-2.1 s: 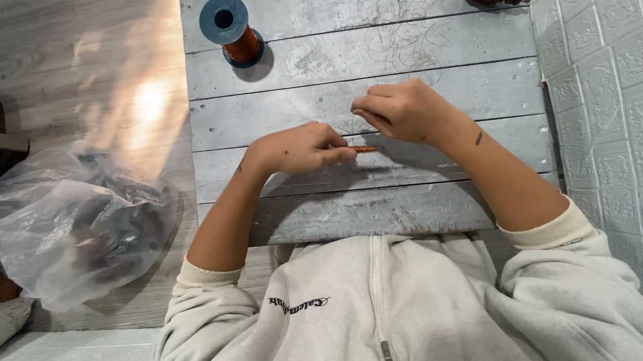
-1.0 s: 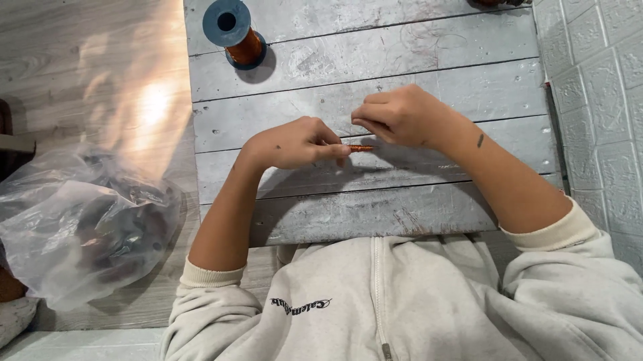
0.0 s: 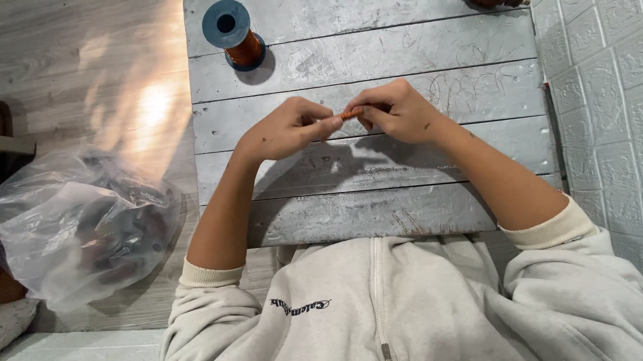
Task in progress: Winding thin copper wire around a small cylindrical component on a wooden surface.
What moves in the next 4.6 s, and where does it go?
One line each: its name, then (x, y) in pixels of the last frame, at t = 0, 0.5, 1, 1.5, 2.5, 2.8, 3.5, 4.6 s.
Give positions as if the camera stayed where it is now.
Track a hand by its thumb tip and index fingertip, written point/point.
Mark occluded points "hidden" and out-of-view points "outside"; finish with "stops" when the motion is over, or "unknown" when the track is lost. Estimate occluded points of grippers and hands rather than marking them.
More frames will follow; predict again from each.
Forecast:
small rod wound with copper wire: (345, 116) (340, 88) (339, 93) (340, 103) (341, 113) (341, 101) (338, 103) (245, 45)
loose strand of thin copper wire: (464, 88) (462, 75) (439, 69) (429, 55) (438, 72) (439, 71) (445, 78) (370, 77)
left hand: (342, 117)/(321, 145) (336, 92)/(317, 124) (333, 97)/(316, 122) (334, 106)/(316, 132) (338, 114)/(331, 135) (334, 104)/(336, 112) (347, 102)/(339, 117) (258, 43)/(267, 53)
right hand: (358, 109)/(349, 118) (360, 98)/(354, 100) (358, 110)/(362, 109) (358, 116)/(362, 116) (359, 108)/(356, 110) (358, 112)/(354, 111) (361, 108)/(357, 111) (381, 84)/(362, 40)

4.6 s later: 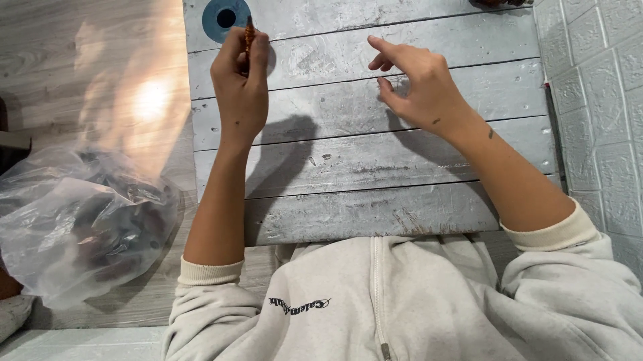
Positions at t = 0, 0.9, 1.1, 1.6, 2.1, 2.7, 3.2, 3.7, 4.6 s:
small rod wound with copper wire: (249, 40) (250, 41) (305, 71) (337, 106) (342, 115) (344, 134) (340, 110) (346, 118) (344, 101)
loose strand of thin copper wire: (374, 75) (352, 80) (347, 80) (386, 62) (400, 68) (404, 53) (409, 60) (402, 54) (404, 56)
left hand: (262, 38)/(271, 49) (268, 40)/(274, 52) (321, 78)/(320, 86) (348, 109)/(339, 123) (344, 121)/(339, 132) (340, 141)/(335, 159) (336, 117)/(325, 139) (343, 124)/(332, 152) (342, 105)/(336, 132)
right hand: (385, 82)/(367, 38) (380, 104)/(394, 29) (361, 121)/(385, 35) (358, 106)/(356, 112) (357, 120)/(354, 121) (356, 120)/(351, 118) (356, 123)/(351, 119) (360, 115)/(357, 115) (355, 116)/(357, 120)

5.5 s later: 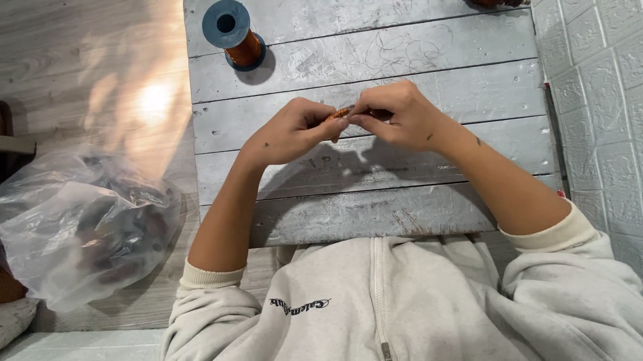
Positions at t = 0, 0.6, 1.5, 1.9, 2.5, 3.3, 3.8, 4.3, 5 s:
small rod wound with copper wire: (339, 114) (337, 120) (340, 116) (348, 135) (337, 106) (342, 125) (341, 105) (341, 107) (352, 132)
loose strand of thin copper wire: (402, 52) (403, 57) (410, 56) (412, 57) (413, 60) (401, 60) (403, 63) (403, 69) (399, 67)
left hand: (343, 122)/(334, 146) (340, 126)/(335, 144) (338, 125)/(340, 138) (344, 140)/(347, 153) (337, 109)/(337, 123) (347, 132)/(344, 137) (341, 106)/(338, 125) (340, 109)/(337, 130) (350, 135)/(345, 155)

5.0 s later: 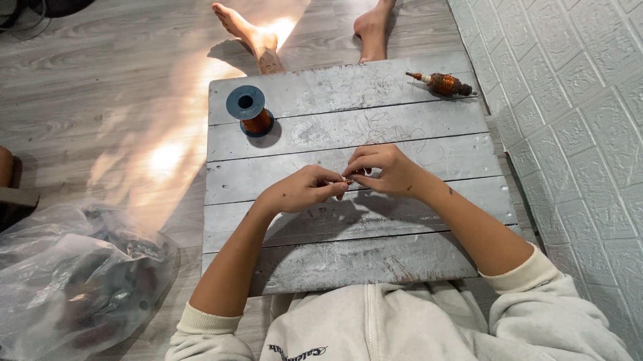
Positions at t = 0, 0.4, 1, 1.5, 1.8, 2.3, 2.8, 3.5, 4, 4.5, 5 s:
small rod wound with copper wire: (345, 182) (337, 168) (332, 165) (332, 160) (330, 159) (334, 158) (342, 174) (336, 160) (343, 179) (338, 174) (337, 163)
loose strand of thin copper wire: (382, 132) (369, 135) (361, 131) (349, 129) (347, 123) (352, 123) (349, 126) (352, 127) stops
left hand: (343, 183)/(339, 201) (337, 170)/(334, 182) (331, 172)/(333, 179) (328, 168)/(331, 177) (328, 167)/(331, 176) (330, 163)/(333, 178) (337, 174)/(341, 191) (331, 163)/(332, 175) (335, 179)/(330, 200) (334, 171)/(333, 194) (327, 164)/(332, 183)

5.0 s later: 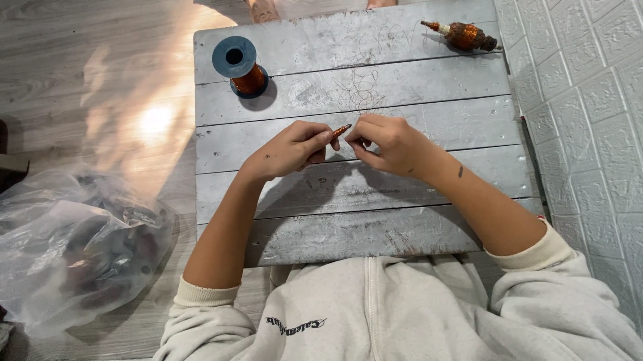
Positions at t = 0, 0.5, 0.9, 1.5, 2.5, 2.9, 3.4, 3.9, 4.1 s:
small rod wound with copper wire: (338, 132) (346, 155) (341, 149) (338, 131) (346, 151) (339, 141) (337, 134) (343, 163) (343, 159)
loose strand of thin copper wire: (360, 90) (362, 89) (364, 90) (367, 92) (370, 89) (371, 91) (372, 94) (369, 98) (370, 107)
left hand: (327, 133)/(333, 154) (336, 157)/(345, 173) (338, 151)/(338, 163) (329, 133)/(331, 149) (339, 150)/(331, 172) (335, 140)/(327, 163) (330, 134)/(326, 157) (333, 163)/(328, 184) (334, 158)/(327, 179)

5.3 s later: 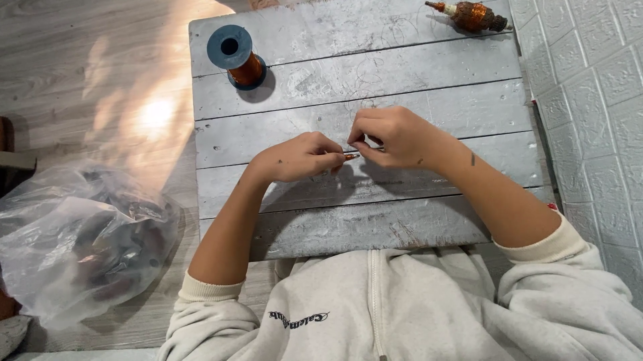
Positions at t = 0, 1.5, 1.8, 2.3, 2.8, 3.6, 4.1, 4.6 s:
small rod wound with copper wire: (348, 157) (341, 133) (340, 129) (337, 126) (335, 122) (349, 155) (343, 133) (340, 117)
loose strand of thin copper wire: (370, 94) (374, 85) (374, 84) (375, 83) (373, 84) (368, 82) (369, 85) (376, 78)
left hand: (338, 158)/(330, 177) (333, 137)/(329, 158) (333, 134)/(326, 155) (332, 128)/(324, 152) (331, 126)/(323, 149) (338, 158)/(331, 179) (335, 134)/(329, 158) (333, 119)/(331, 143)
right hand: (357, 143)/(359, 143) (355, 136)/(359, 138) (355, 136)/(361, 138) (356, 133)/(359, 134) (352, 137)/(352, 137) (357, 136)/(356, 139) (354, 134)/(357, 137) (360, 123)/(357, 122)

